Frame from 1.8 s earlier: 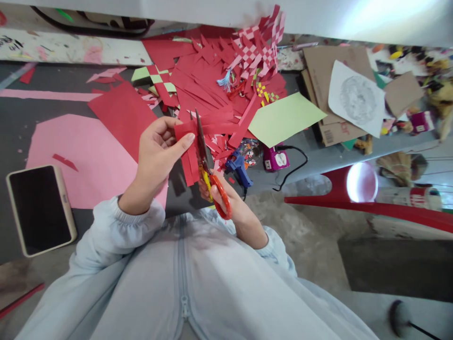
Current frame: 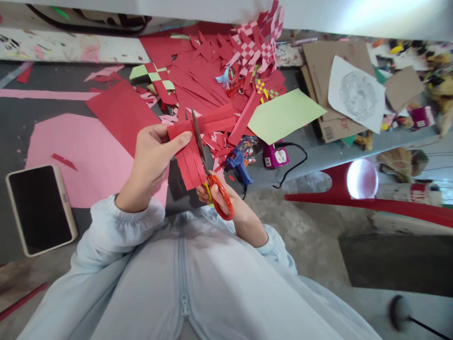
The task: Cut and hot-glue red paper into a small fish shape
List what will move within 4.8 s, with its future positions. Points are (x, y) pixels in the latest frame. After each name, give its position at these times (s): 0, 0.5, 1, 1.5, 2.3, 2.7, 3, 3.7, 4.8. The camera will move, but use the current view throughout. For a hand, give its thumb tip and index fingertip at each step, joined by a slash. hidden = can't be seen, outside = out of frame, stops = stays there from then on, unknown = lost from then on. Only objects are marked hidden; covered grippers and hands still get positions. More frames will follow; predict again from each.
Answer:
scissors with orange and yellow handles: (207, 172) (207, 172) (207, 172) (207, 172) (206, 172) (207, 172) (206, 172) (212, 167) (264, 138)
red paper piece with slit strips: (188, 151) (188, 151) (188, 151) (188, 151) (188, 151) (187, 151) (187, 151) (165, 120) (197, 127)
left hand: (196, 133)/(191, 138) (192, 135)/(191, 139) (194, 133)/(190, 138) (193, 135)/(191, 139) (194, 135)/(191, 137) (194, 135)/(190, 138) (194, 135)/(191, 136) (175, 118)/(169, 114) (183, 142)/(188, 128)
right hand: (209, 185)/(205, 190) (207, 185)/(203, 190) (207, 185)/(203, 189) (205, 185)/(203, 190) (205, 185)/(206, 191) (206, 185)/(206, 190) (206, 185)/(205, 189) (213, 178)/(203, 176) (245, 156)/(243, 149)

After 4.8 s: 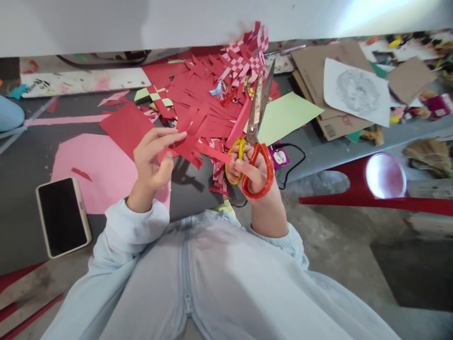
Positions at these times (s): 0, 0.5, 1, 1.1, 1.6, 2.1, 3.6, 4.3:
scissors with orange and yellow handles: (251, 142) (221, 167) (205, 177) (204, 176) (206, 177) (208, 176) (204, 188) (211, 176)
red paper piece with slit strips: (191, 137) (178, 133) (174, 135) (173, 134) (174, 137) (181, 147) (161, 123) (174, 126)
left hand: (179, 150)/(184, 138) (175, 131)/(163, 125) (174, 130)/(164, 131) (173, 130)/(164, 131) (175, 131)/(167, 130) (183, 138)/(177, 132) (167, 127)/(144, 111) (180, 133)/(161, 120)
right hand: (234, 159)/(236, 153) (229, 188)/(212, 179) (210, 195)/(200, 186) (210, 195)/(200, 186) (210, 194)/(202, 185) (209, 193)/(204, 187) (213, 206)/(206, 200) (217, 193)/(205, 187)

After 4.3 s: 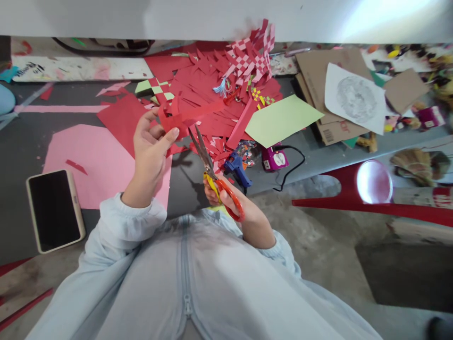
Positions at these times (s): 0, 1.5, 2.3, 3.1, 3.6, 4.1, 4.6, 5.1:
scissors with orange and yellow handles: (212, 175) hidden (205, 173) (204, 172) (208, 171) (233, 152) (236, 149) (247, 140)
red paper piece with slit strips: (176, 121) (180, 130) (181, 130) (180, 130) (169, 124) (188, 142) (197, 150) (168, 126)
left hand: (183, 128)/(163, 114) (197, 142)/(176, 125) (198, 143)/(178, 127) (198, 144)/(178, 127) (183, 130)/(160, 115) (196, 145)/(183, 126) (201, 154)/(192, 139) (180, 129)/(156, 107)

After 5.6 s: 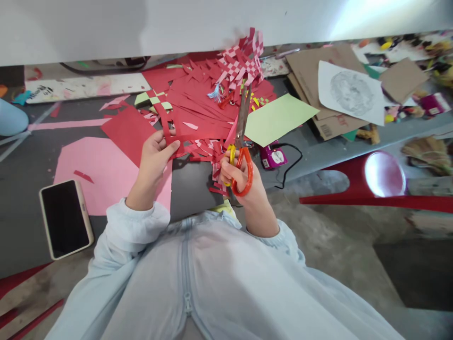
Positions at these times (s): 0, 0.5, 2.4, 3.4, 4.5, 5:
scissors with orange and yellow handles: (239, 146) (214, 161) hidden (200, 171) stops
red paper piece with slit strips: (171, 137) (176, 139) (183, 154) (185, 154) stops
left hand: (183, 141)/(175, 133) (181, 134)/(182, 141) (190, 139)/(181, 151) (191, 142)/(183, 150) stops
right hand: (219, 162)/(226, 157) (208, 175)/(206, 172) unknown

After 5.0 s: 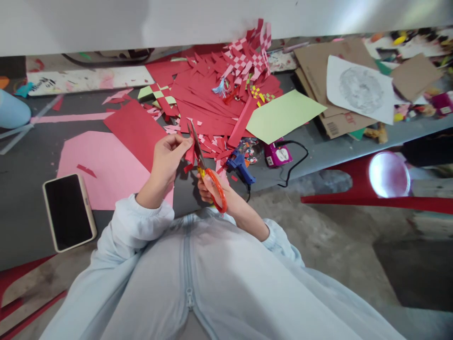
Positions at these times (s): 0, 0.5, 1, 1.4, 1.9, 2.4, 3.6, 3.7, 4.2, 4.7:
scissors with orange and yellow handles: (202, 167) (203, 167) (207, 164) (214, 164) (213, 166) (206, 168) stops
red paper piece with slit strips: (190, 151) (189, 151) (185, 145) (183, 141) (181, 140) (176, 138) (185, 149) (185, 149) (186, 148) (189, 144)
left hand: (198, 136)/(188, 148) (197, 137)/(187, 148) (190, 133)/(184, 142) (191, 129)/(176, 132) (189, 134)/(172, 129) (186, 133)/(173, 128) (197, 137)/(189, 145) (197, 136)/(189, 145) (196, 136)/(189, 149) (201, 147)/(193, 148)
right hand: (201, 176)/(198, 181) (200, 176)/(202, 182) (204, 172)/(207, 179) (215, 169)/(205, 176) (213, 173)/(205, 178) (205, 178)/(202, 180) (203, 178)/(199, 179) (202, 178)/(198, 179) (203, 176)/(199, 179) (205, 174)/(201, 177)

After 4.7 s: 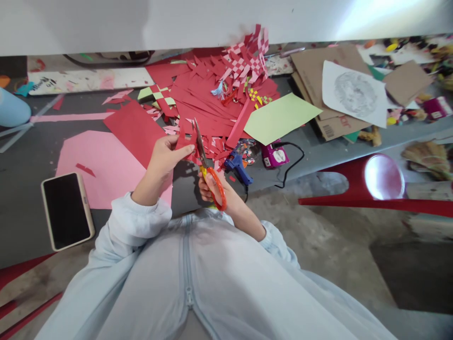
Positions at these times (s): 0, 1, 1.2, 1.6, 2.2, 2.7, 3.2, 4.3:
scissors with orange and yellow handles: (205, 166) (204, 170) (204, 170) (204, 170) (203, 170) (203, 169) (215, 163) (225, 156)
right hand: (204, 173)/(200, 177) (205, 176)/(202, 183) (204, 177)/(202, 182) (203, 177)/(202, 184) (202, 177)/(204, 182) (204, 175)/(205, 181) (215, 167)/(208, 175) (214, 169)/(214, 167)

